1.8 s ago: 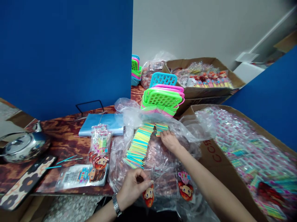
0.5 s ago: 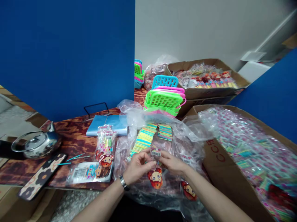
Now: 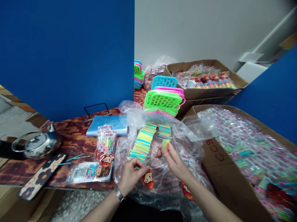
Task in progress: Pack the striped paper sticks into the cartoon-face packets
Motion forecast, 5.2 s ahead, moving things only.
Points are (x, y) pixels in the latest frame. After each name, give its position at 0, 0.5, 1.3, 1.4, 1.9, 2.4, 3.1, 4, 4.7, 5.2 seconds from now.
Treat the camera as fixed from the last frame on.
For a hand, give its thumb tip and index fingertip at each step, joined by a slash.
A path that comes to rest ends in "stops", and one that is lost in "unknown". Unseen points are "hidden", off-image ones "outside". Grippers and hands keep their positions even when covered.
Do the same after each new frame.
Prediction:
cartoon-face packet: (149, 170) (152, 172) (146, 165) (145, 164) (128, 159) (107, 145) (110, 145) (107, 148) stops
cartoon-face packet: (187, 177) (187, 177) (187, 177) (187, 177) (187, 177) (187, 177) (186, 166) (152, 174) (150, 177) (151, 180)
bunch of striped paper sticks: (165, 144) (163, 145) (146, 161) (145, 160) (128, 156) (108, 140) (112, 143) (108, 143) stops
left hand: (149, 166)/(144, 169) (155, 168)/(149, 170) (147, 163)/(148, 162) (145, 163)/(148, 161) (128, 158)/(128, 159) (108, 144)/(101, 137) (116, 145)/(112, 135) (155, 171)/(150, 173) (155, 173)/(149, 176) (156, 174)/(150, 176)
right hand: (163, 148)/(160, 149) (161, 145)/(155, 146) (160, 156)/(154, 145) (159, 158)/(153, 150) (154, 159)/(148, 150) (191, 166)/(189, 158) (197, 155)/(190, 149) (168, 139)/(165, 136) (167, 132)/(165, 131) (168, 133)/(166, 132)

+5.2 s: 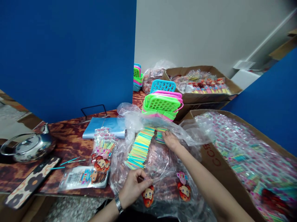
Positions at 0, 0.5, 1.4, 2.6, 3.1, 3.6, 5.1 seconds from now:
cartoon-face packet: (148, 187) (149, 188) (145, 178) (153, 186) (148, 180) (150, 190) (150, 191)
bunch of striped paper sticks: (162, 135) (164, 136) (158, 159) (161, 152) (153, 157) (157, 161) (158, 168)
left hand: (154, 180)/(147, 182) (153, 178)/(146, 181) (146, 170)/(144, 172) (156, 178)/(153, 182) (149, 172)/(148, 176) (148, 178)/(147, 179) (148, 181)/(147, 183)
right hand: (166, 136)/(163, 136) (167, 137)/(164, 135) (157, 158)/(154, 158) (157, 153)/(155, 153) (151, 160)/(148, 162) (154, 163)/(151, 163) (153, 168)/(149, 166)

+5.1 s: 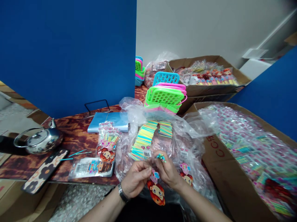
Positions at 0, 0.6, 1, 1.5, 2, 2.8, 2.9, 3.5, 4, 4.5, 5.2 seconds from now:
cartoon-face packet: (154, 178) (154, 177) (154, 176) (150, 175) (150, 175) (150, 167) (151, 165) (150, 162) (147, 157) (112, 150) (109, 147)
bunch of striped paper sticks: (161, 158) (161, 158) (161, 158) (169, 129) (168, 130) (165, 133) (169, 132) (162, 140) (149, 150) (114, 146) (109, 144)
left hand: (152, 170)/(151, 172) (152, 172)/(151, 173) (153, 171)/(151, 173) (150, 168)/(148, 170) (150, 168)/(148, 170) (151, 162)/(146, 164) (150, 161)/(146, 163) (150, 157)/(147, 161) (147, 158)/(146, 156) (115, 151)/(112, 154) (106, 149)/(105, 150)
right hand: (156, 159)/(153, 157) (156, 159)/(152, 156) (156, 159)/(152, 158) (168, 131)/(168, 130) (166, 133)/(166, 130) (163, 131)/(160, 133) (164, 129)/(163, 133) (156, 138)/(148, 140) (156, 145)/(152, 138) (144, 149)/(140, 144) (112, 133)/(108, 127)

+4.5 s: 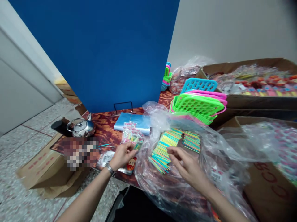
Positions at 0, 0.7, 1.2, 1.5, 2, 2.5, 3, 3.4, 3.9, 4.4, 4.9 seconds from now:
cartoon-face packet: (133, 150) (130, 146) (130, 145) (129, 142) (128, 140) stops
cartoon-face packet: (218, 199) (218, 199) (218, 199) (218, 199) (218, 199) (218, 199) (221, 182) (201, 185) (184, 187) (182, 192) (182, 190)
bunch of striped paper sticks: (136, 146) (130, 143) (130, 140) (130, 137) (129, 137) stops
left hand: (138, 150)/(134, 153) (129, 147)/(128, 148) (128, 144)/(120, 129) (127, 138)/(122, 126) unknown
right hand: (169, 156)/(165, 150) (135, 133)/(132, 127) (133, 141)/(140, 129) (131, 140)/(140, 126) (154, 146)/(151, 135) (218, 183)/(218, 168) (227, 168)/(221, 160) (215, 169)/(214, 169) (195, 145)/(192, 141) (194, 144)/(190, 144) (192, 140)/(190, 141)

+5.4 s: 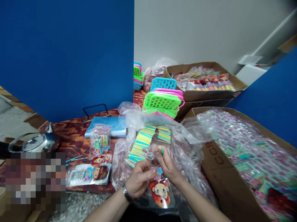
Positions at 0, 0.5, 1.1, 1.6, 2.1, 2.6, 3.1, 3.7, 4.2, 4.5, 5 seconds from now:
cartoon-face packet: (158, 178) (149, 181) (150, 185) (150, 183) (151, 186) (150, 179) (150, 175) (144, 166) (103, 142) stops
bunch of striped paper sticks: (161, 150) (170, 136) (163, 138) (163, 134) (159, 157) (170, 150) (164, 150) (146, 161) (103, 139) (101, 142) (100, 141)
left hand: (157, 173)/(155, 171) (149, 176)/(144, 177) (151, 178)/(144, 179) (150, 177)/(144, 178) (149, 178)/(149, 176) (149, 176)/(144, 178) (150, 172)/(145, 174) (145, 171)/(146, 169) (101, 146)/(99, 148) (100, 148)/(94, 140) (97, 149)/(85, 136)
right hand: (158, 152)/(155, 154) (168, 138)/(165, 140) (165, 140)/(163, 139) (163, 138)/(161, 139) (154, 157)/(151, 158) (164, 151)/(160, 153) (159, 149)/(151, 152) (155, 161)/(149, 155) (154, 161)/(148, 154) (164, 157)/(158, 151) (184, 151)/(180, 147)

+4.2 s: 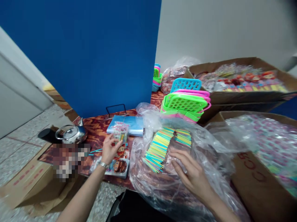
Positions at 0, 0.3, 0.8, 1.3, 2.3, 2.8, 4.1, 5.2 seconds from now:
stack of empty cartoon-face packets: (110, 166) (110, 166) (110, 166) (110, 166) (110, 166) (110, 166) (103, 165) (104, 169)
left hand: (120, 142)/(118, 144) (119, 144)/(113, 136) (117, 144)/(107, 132) (108, 141)/(98, 129) (103, 174)/(104, 155) (104, 173)/(110, 154) (104, 165)/(103, 159) (89, 158)/(96, 157)
right hand: (173, 163)/(168, 155) (185, 160)/(178, 153) (209, 158)/(203, 152) (184, 160)/(179, 155) (129, 178)/(128, 179) (119, 176)/(119, 172) (109, 169)/(110, 168) (104, 163)/(105, 160)

